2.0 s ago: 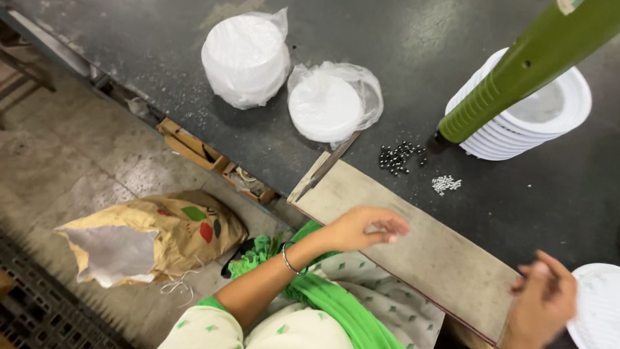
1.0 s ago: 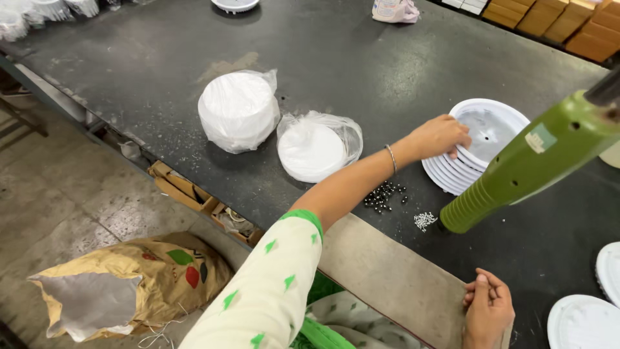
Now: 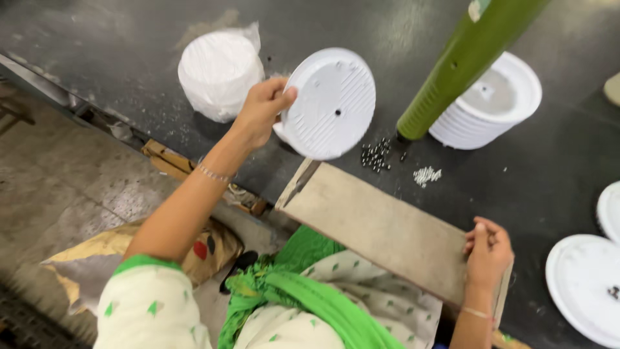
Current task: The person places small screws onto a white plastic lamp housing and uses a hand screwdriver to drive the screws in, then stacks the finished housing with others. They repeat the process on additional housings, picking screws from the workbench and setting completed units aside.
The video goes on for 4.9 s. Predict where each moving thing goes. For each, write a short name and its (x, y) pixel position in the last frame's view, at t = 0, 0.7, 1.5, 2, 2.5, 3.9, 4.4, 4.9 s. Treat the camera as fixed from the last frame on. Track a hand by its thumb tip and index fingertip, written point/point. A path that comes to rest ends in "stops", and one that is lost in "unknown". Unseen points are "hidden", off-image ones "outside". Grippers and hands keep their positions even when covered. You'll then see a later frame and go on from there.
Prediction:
white ribbed lamp housing: (329, 105) (362, 221) (381, 211) stops
green electric screwdriver: (460, 63) (430, 138) (488, 172) (467, 182) (462, 182) (464, 181) (458, 180) (455, 178)
left hand: (297, 92)/(302, 91) (360, 178)/(362, 185) (367, 243)/(359, 178) (358, 250)/(358, 181) stops
right hand: (480, 224)/(477, 221) (423, 147)/(430, 132) (430, 159)/(435, 171) (408, 172)/(414, 182) (407, 172)/(414, 180) (405, 172)/(412, 179) (401, 169)/(408, 175) (403, 170)/(412, 170)

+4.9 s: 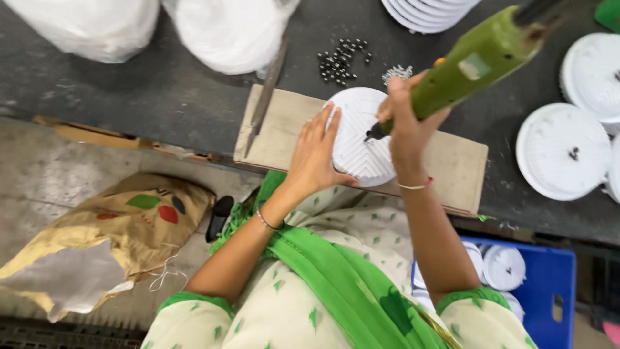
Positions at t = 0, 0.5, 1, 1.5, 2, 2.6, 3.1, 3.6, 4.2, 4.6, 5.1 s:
green electric screwdriver: (457, 75) (556, 71) (559, 116) (548, 105) (542, 105) (531, 105) (532, 104) (504, 90) (487, 94) (485, 92) (480, 91)
left hand: (355, 185)/(336, 108) (317, 79)/(320, 74) (331, 83)/(335, 75) (359, 110)/(360, 104) (374, 146)/(376, 141) (371, 149)/(378, 143) (354, 158)/(380, 142) (350, 169)/(380, 143) (347, 164)/(374, 140) (345, 165)/(373, 139) (347, 162)/(369, 137)
right hand: (397, 80)/(409, 77) (499, 81)/(500, 100) (504, 120)/(501, 139) (494, 111)/(492, 135) (488, 113)/(488, 134) (479, 113)/(480, 135) (479, 111)/(479, 132) (442, 97)/(453, 102) (422, 91)/(431, 103) (419, 90)/(426, 102) (414, 90)/(424, 99)

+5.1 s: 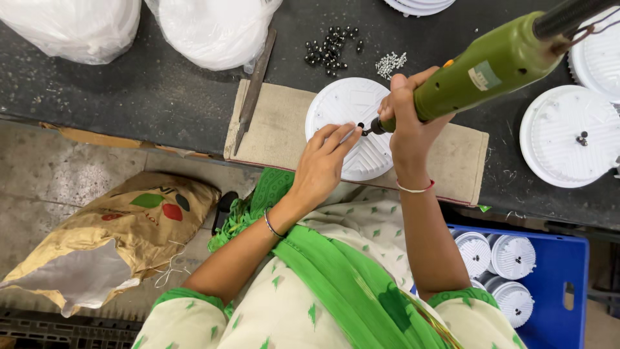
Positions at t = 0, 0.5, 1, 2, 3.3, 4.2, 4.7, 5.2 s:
white ribbed lamp housing: (356, 127) (354, 129) (353, 129) (356, 133) (386, 146) (381, 133) stops
green electric screwdriver: (472, 76) (474, 85) (458, 85) (468, 52) (476, 7) stops
smooth white diffuser cover: (212, 24) (212, 24) (212, 24) (212, 24) (212, 24) (228, 28) (210, 4) outside
left hand: (338, 155)/(358, 129) (337, 154)/(354, 130) (332, 154)/(342, 117) (321, 170)/(312, 155) (330, 172)/(340, 164) (234, 42)/outside unknown
right hand: (398, 78)/(408, 88) (401, 80)/(413, 89) (394, 81)/(403, 91) (445, 89)/(414, 84) (423, 139)/(421, 123) (429, 142)/(427, 138) stops

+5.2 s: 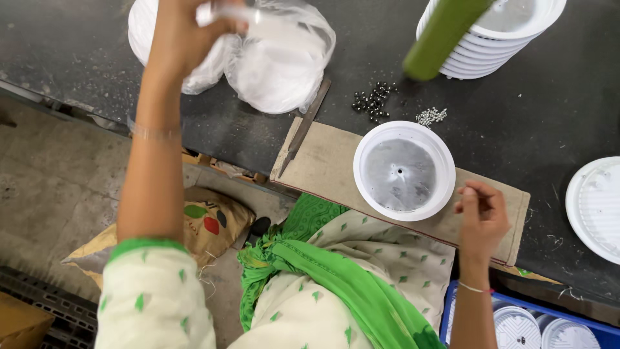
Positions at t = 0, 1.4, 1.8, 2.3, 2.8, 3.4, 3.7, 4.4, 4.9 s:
white ribbed lamp housing: (404, 171) (404, 171) (404, 171) (411, 169) (416, 161) (412, 172) (411, 207) stops
smooth white diffuser cover: (262, 21) (399, 213) (392, 199) (401, 172) (401, 170) (400, 171) (397, 208) (398, 211) (395, 223)
left hand: (239, 36)/(229, 17) (342, 202)/(353, 185) (349, 185)/(349, 172) (364, 174)/(361, 148) (364, 178)/(363, 149) (361, 151)/(358, 139) (377, 191)/(355, 177) (378, 210)/(393, 195) (376, 219)/(394, 209)
right hand: (466, 188)/(466, 183) (448, 240)/(454, 231) (440, 217)/(444, 206) (444, 187)/(450, 174) (442, 187)/(445, 174) (453, 190)/(450, 177) (464, 224)/(452, 211) (418, 217)/(420, 195) (407, 223)/(411, 202)

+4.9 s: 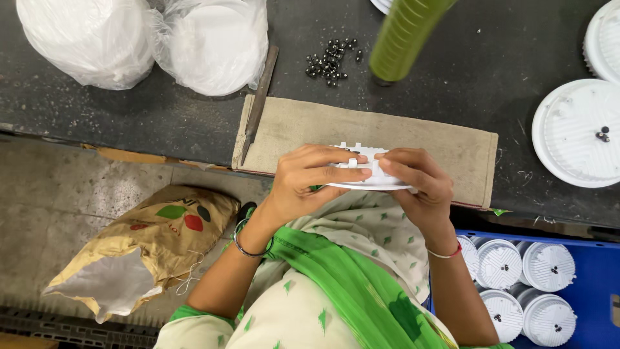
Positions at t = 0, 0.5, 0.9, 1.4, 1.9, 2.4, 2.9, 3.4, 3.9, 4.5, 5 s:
smooth white diffuser cover: (368, 187) (368, 186) (368, 187) (369, 187) (369, 187) (369, 188) (368, 186) (368, 184) (368, 186) (368, 185) (370, 150)
left hand: (349, 186)/(364, 173) (344, 183)/(360, 173) (351, 184)/(361, 173) (356, 185)/(363, 172) (355, 185)/(363, 172) (352, 185)/(361, 172) (346, 185)/(360, 171) (345, 183)/(360, 169) (345, 184)/(359, 171) (346, 182)/(361, 168) (348, 157)/(350, 137)
right hand: (383, 184)/(382, 162) (377, 182)/(380, 161) (379, 183)/(380, 162) (379, 184)/(383, 162) (379, 183)/(383, 162) (379, 183)/(381, 162) (377, 183)/(379, 161) (387, 183)/(381, 158) (381, 183)/(380, 160) (386, 180)/(383, 158) (353, 159)/(414, 122)

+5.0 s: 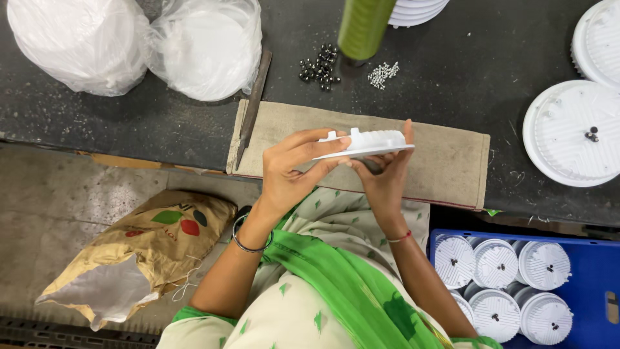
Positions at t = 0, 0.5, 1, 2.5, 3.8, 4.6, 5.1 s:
white ribbed lamp housing: (363, 143) (366, 160) (363, 166) (399, 173) (388, 178) (379, 181) (390, 174)
smooth white diffuser cover: (364, 153) (367, 173) (364, 184) (399, 182) (388, 188) (378, 192) (389, 184)
left hand: (343, 161)/(344, 140) (341, 177)/(348, 159) (335, 185)/(346, 170) (366, 179)/(387, 170) (368, 189)/(379, 169) (367, 192)/(377, 161) (364, 186)/(382, 165)
right hand: (349, 162)/(408, 125) (356, 160)/(399, 132) (361, 166)/(389, 147) (389, 84)/(392, 76) (433, 169)/(424, 163) (406, 191)/(403, 188) (409, 139)/(412, 113)

